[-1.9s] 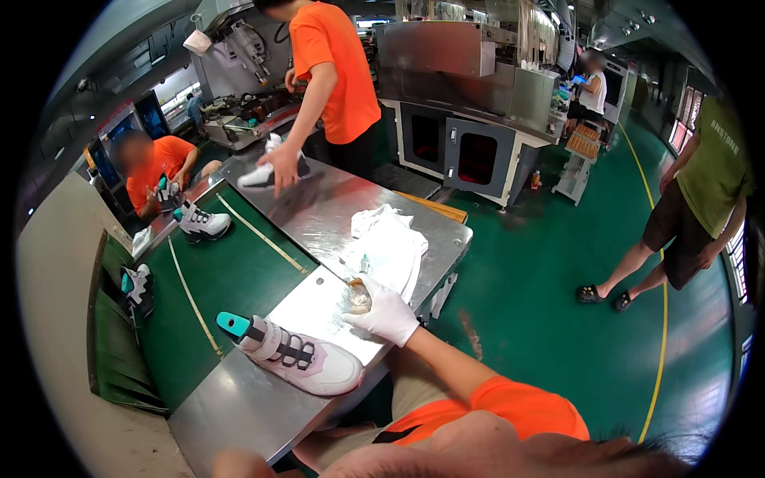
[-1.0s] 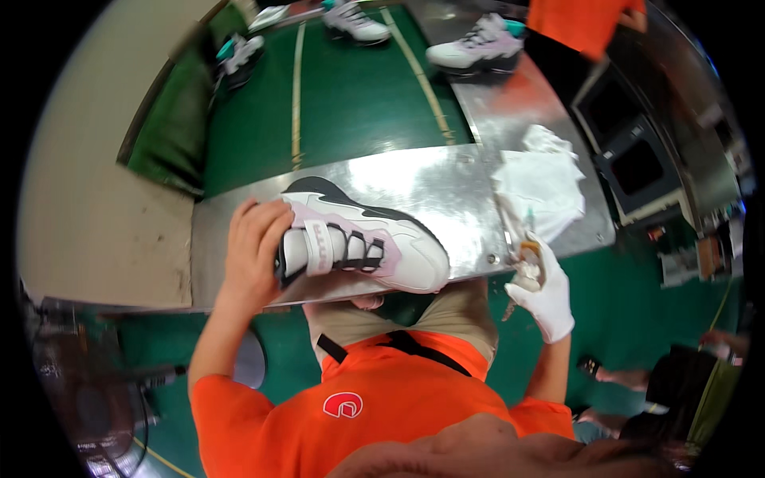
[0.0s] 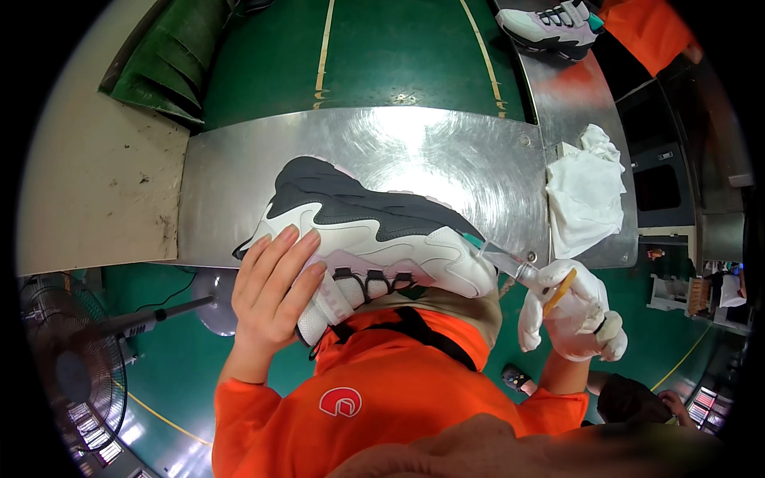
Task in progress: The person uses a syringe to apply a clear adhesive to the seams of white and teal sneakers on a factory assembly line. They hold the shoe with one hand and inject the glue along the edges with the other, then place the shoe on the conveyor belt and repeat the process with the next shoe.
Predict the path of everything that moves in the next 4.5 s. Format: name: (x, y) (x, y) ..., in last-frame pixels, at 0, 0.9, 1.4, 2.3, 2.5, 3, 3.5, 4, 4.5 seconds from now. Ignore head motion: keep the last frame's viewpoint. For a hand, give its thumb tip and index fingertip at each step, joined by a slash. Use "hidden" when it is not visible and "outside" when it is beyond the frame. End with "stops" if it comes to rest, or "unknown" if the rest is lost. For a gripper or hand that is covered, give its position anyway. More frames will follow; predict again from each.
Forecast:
glue syringe with teal tip: (526, 274) (535, 281) (534, 292) (524, 314) (513, 307) (488, 277) (470, 270) (471, 274) (558, 274)
white and lilac sneaker: (365, 239) (379, 248) (383, 250) (389, 249) (395, 242) (424, 200) (420, 185) (442, 188) (455, 228)
left hand: (316, 275)/(318, 263) (326, 299)/(319, 277) (337, 302)/(321, 282) (346, 300)/(323, 273) (344, 290)/(329, 253) (341, 233)/(351, 163) (341, 230)/(352, 134) (486, 187)/(475, 161) (503, 207)/(511, 155)
right hand: (611, 359)/(539, 276) (608, 360)/(549, 281) (587, 374)/(536, 293) (537, 412)/(514, 313) (496, 416)/(510, 320) (459, 365)/(481, 293) (443, 347)/(467, 286) (442, 346)/(468, 287) (551, 386)/(542, 278)

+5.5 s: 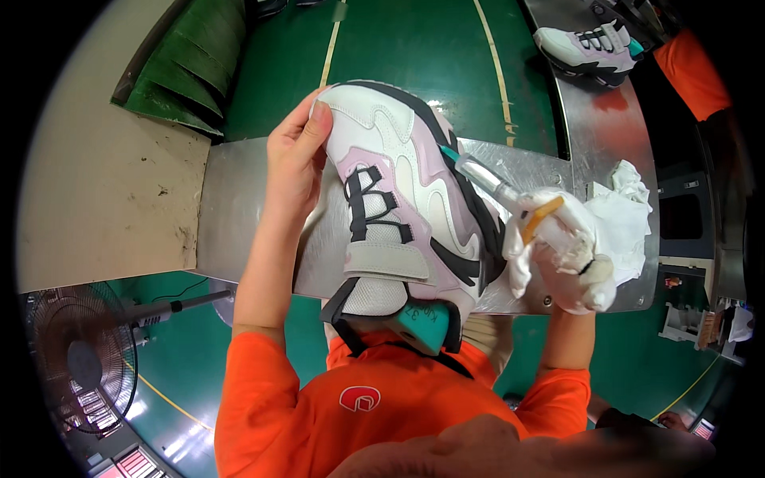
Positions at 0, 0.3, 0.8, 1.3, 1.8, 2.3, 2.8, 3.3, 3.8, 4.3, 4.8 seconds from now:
glue syringe with teal tip: (510, 198) (526, 225) (641, 213) hidden (721, 218) (583, 274) (580, 278) (572, 252) (571, 254) (590, 277) (566, 323)
white and lilac sneaker: (404, 209) (408, 210) (426, 210) (506, 360) (540, 282) outside outside outside stops
white and lilac sneaker: (587, 53) (587, 53) (587, 53) (587, 53) (587, 53) (587, 53) (587, 53) (568, 42) (488, 184) (379, 266) (388, 257)
left hand: (323, 104)/(340, 89) (322, 102)/(340, 89) (368, 111)/(368, 70) (580, 314)/(636, 201) (602, 217)/(612, 152) outside outside (565, 33)/(582, 35) (405, 157)/(454, 121) (338, 310)/(332, 318) (347, 311)/(354, 311)
right hand: (590, 305)/(508, 194) (610, 335)/(528, 228) (670, 343)/(648, 227) unknown

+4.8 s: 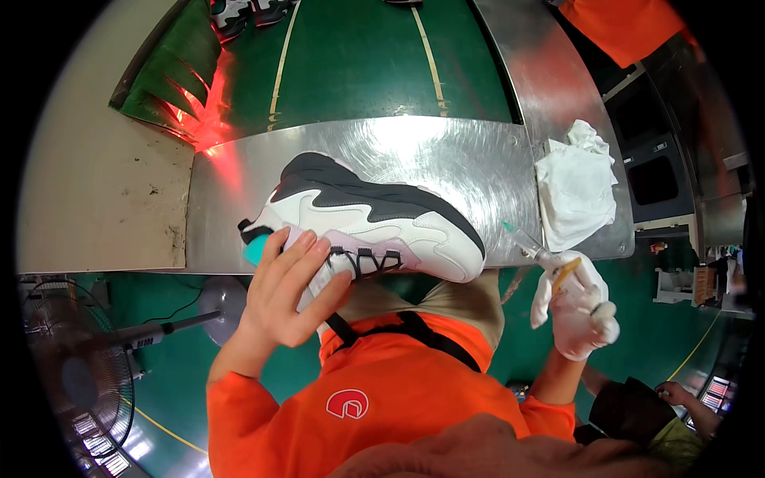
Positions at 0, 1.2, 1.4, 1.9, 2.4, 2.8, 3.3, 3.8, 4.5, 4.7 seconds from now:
glue syringe with teal tip: (547, 259) (514, 258) (522, 263) (532, 272) (534, 283) (521, 287) (493, 273) (473, 258) (482, 256) (536, 253)
white and lilac sneaker: (368, 223) (371, 228) (368, 235) (372, 240) (376, 238) (378, 235) (404, 202) (396, 184) (386, 186) (412, 190)
left hand: (335, 279)/(342, 271) (342, 284)/(339, 269) (345, 291)/(348, 275) (354, 299)/(360, 284) (356, 294)/(364, 280) (357, 290)/(367, 271) (362, 238)/(369, 199) (368, 185)/(368, 145) (460, 208)/(455, 185) (470, 196)/(474, 154)
right hand: (595, 312)/(549, 249) (598, 319)/(523, 258) (602, 328)/(526, 263) (598, 338)/(536, 274) (592, 347)/(531, 275) (539, 386)/(515, 288) (471, 363)/(488, 285) (459, 340)/(467, 274) (477, 342)/(477, 265) (552, 364)/(535, 262)

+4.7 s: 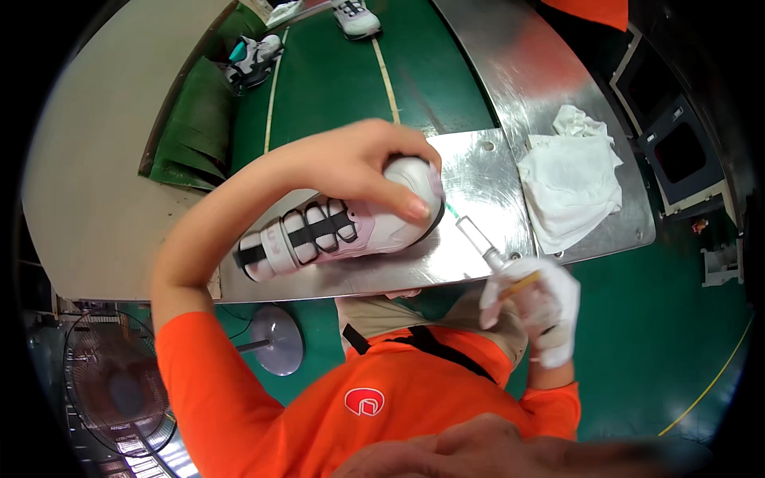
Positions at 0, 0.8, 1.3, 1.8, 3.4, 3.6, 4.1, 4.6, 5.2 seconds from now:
glue syringe with teal tip: (496, 261) (373, 166) (410, 186) (430, 204) (528, 207) (530, 200) (529, 206) (533, 205) (546, 206)
white and lilac sneaker: (347, 222) (352, 214) (356, 217) (357, 215) (379, 17) stops
white and lilac sneaker: hidden (444, 29) (444, 29) (444, 29) (493, 33) (454, 71) (324, 215) (363, 198) (363, 198)
left hand: (415, 216)/(427, 173) (264, 157)/(282, 144) (263, 157)/(288, 150) (265, 158)/(289, 150) (496, 42)/(466, 22) (448, 87)/(418, 61) (341, 253)/(306, 232) (410, 273)/(408, 259) (359, 214)/(336, 169)
right hand: (528, 377)/(495, 270) (435, 216)/(384, 165) (486, 229)/(428, 185) (509, 257)/(448, 197) (484, 236)/(521, 202) (485, 224)/(530, 185) (493, 219)/(530, 188) (504, 218)/(532, 190) (510, 219)/(535, 189)

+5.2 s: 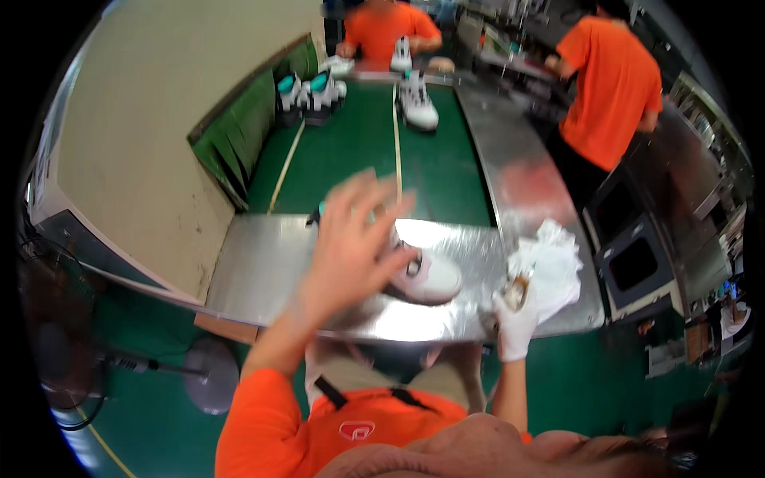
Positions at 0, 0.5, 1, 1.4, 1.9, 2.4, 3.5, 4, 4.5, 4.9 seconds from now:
glue syringe with teal tip: (516, 290) (527, 301) (463, 276) (416, 269) (413, 268) (418, 268) (475, 306) (483, 316) (483, 330) (486, 332)
white and lilac sneaker: (412, 270) (360, 298) (350, 292) (342, 289) (341, 288) (348, 286) (364, 293) (368, 306) stops
left hand: (394, 265)/(395, 223) (330, 336)/(328, 330) (334, 334)/(334, 324) (335, 328)/(341, 317) (337, 325)/(340, 316) (334, 327)/(339, 318) (334, 333)/(331, 310) (345, 357)/(338, 328) (345, 362)/(333, 337) (347, 362)/(339, 336)
right hand: (488, 298)/(509, 278) (509, 324)/(521, 292) (534, 299)/(493, 279) (500, 278)/(422, 269) (487, 276)/(420, 270) (481, 271)/(428, 271) (540, 326)/(481, 307) (544, 342)/(484, 317) (537, 361)/(478, 332) (537, 364)/(480, 336)

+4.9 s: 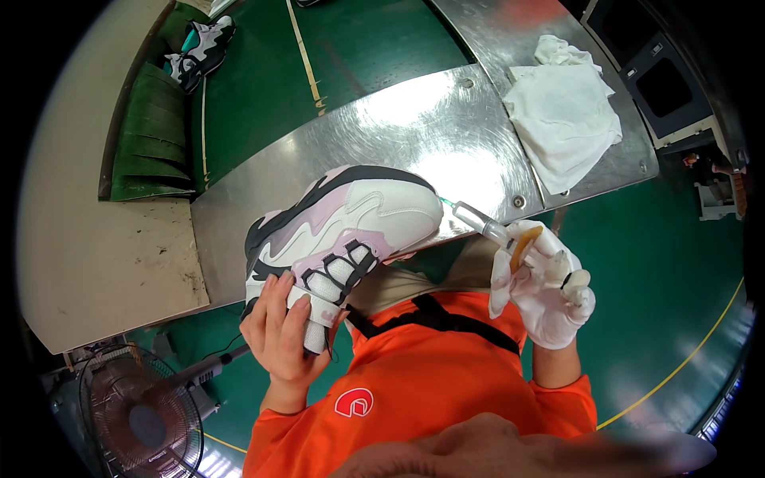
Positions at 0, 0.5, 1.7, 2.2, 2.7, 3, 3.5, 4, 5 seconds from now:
glue syringe with teal tip: (498, 234) (483, 243) (444, 247) (444, 249) (486, 193) (226, 151) (273, 145) (392, 57) (403, 180)
white and lilac sneaker: (335, 239) (331, 235) (331, 191) (324, 197) (296, 213) (262, 219) (279, 206) (302, 201) (307, 215)
left hand: (338, 308)/(302, 297) (335, 307)/(301, 289) (281, 245)/(268, 174) (403, 175)/(411, 152) (303, 172)/(320, 93) (187, 183)/(199, 117) (191, 174)/(205, 139) (221, 219)/(227, 217) (291, 201)/(279, 182)
right hand: (583, 294)/(496, 231) (524, 330)/(484, 241) (442, 328)/(440, 265) (441, 328)/(439, 267) (557, 366)/(471, 212) (401, 286)/(264, 130) (359, 186)/(293, 141) (498, 149)/(414, 57) (392, 248)/(368, 216)

